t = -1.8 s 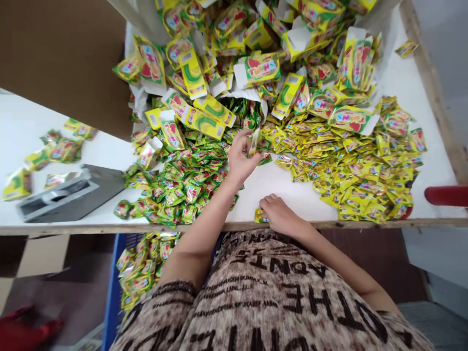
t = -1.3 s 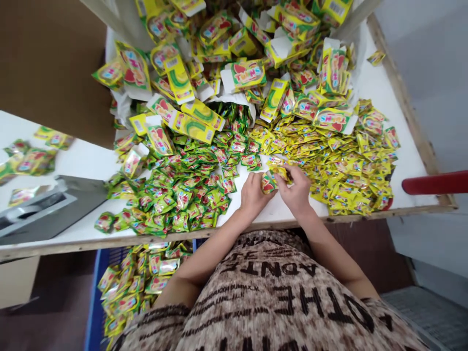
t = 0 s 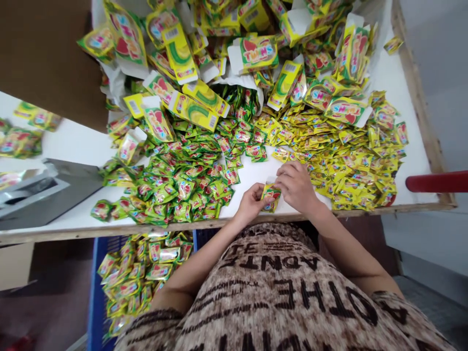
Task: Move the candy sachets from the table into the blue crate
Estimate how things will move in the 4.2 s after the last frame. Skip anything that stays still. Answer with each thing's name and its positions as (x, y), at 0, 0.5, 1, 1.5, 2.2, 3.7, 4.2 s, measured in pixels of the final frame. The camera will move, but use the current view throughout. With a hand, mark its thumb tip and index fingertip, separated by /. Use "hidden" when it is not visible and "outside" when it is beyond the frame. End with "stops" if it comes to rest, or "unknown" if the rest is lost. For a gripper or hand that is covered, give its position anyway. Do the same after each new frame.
yellow-green candy box: (271, 197) (268, 201) (269, 201) (270, 201) (260, 199) stops
left hand: (276, 200)/(269, 192) (276, 203)/(271, 192) (275, 199)/(272, 191) (269, 192)/(270, 192) (260, 191)/(260, 184) stops
right hand: (277, 182)/(276, 187) (270, 192)/(272, 194) (277, 190)/(275, 189) (281, 201)/(279, 194) (262, 189)/(262, 185) (262, 193)/(264, 192) (262, 190)/(263, 191)

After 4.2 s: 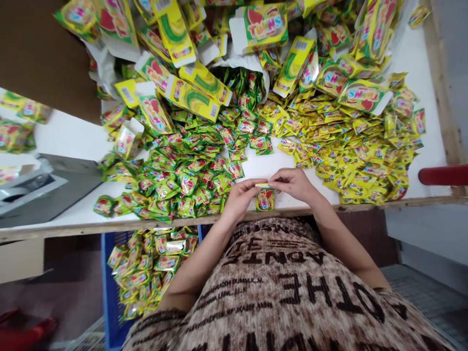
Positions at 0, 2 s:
left hand: (263, 188)/(267, 181) (74, 199)/(52, 191)
right hand: (269, 184)/(269, 185) (267, 168)/(264, 165)

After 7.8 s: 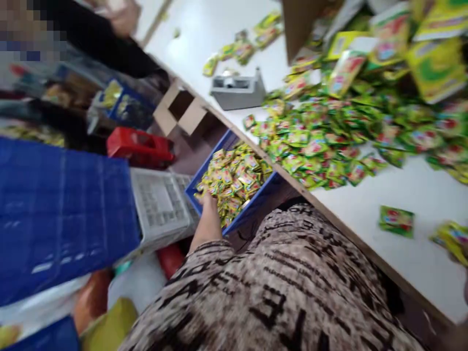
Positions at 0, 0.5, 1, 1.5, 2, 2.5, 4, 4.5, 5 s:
yellow-green candy box: hidden hidden hidden hidden hidden (402, 195) hidden hidden (372, 230)
small bunch of candy sachets: hidden (401, 219) (386, 217) (382, 220) (446, 235) (395, 218) hidden hidden hidden

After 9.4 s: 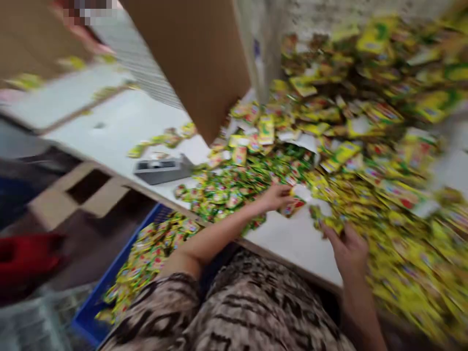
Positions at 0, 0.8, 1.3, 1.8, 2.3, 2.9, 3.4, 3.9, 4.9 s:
yellow-green candy box: hidden (295, 247) (294, 244) (293, 243) (294, 245) (250, 222) hidden hidden hidden
small bunch of candy sachets: (325, 220) (305, 235) hidden hidden hidden hidden hidden hidden hidden
small bunch of candy sachets: hidden hidden hidden hidden hidden hidden (296, 205) (264, 214) (307, 220)
right hand: (321, 232)/(321, 229) (305, 239)/(305, 237) (309, 234)/(308, 232) (300, 232)/(298, 230) (302, 237)/(299, 236) (314, 202)/(313, 188) (295, 207)/(298, 200) (261, 218)/(267, 214) (305, 217)/(307, 213)

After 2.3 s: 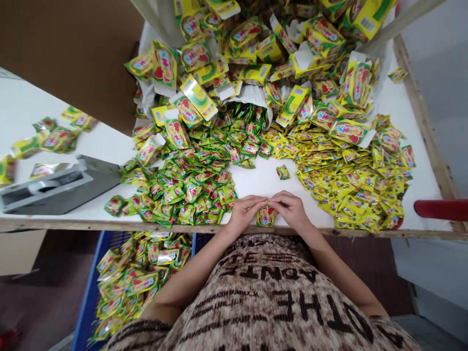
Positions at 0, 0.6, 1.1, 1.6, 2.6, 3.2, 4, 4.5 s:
yellow-green candy box: (265, 214) (213, 213) hidden hidden hidden hidden hidden hidden
yellow-green candy box: (175, 131) (175, 131) (175, 131) (175, 131) (175, 121) (267, 198) (265, 213) (265, 212)
small bunch of candy sachets: hidden hidden (259, 175) (230, 195) (272, 185) (276, 190) hidden hidden
left hand: (266, 206)/(269, 201) (210, 212)/(208, 196) unknown
right hand: (271, 205)/(269, 204) (276, 163)/(272, 149) (258, 177)/(260, 168) (228, 200)/(234, 193) (269, 184)/(271, 178) (276, 193)/(269, 191) (273, 204)/(274, 202) (270, 200)/(268, 199)

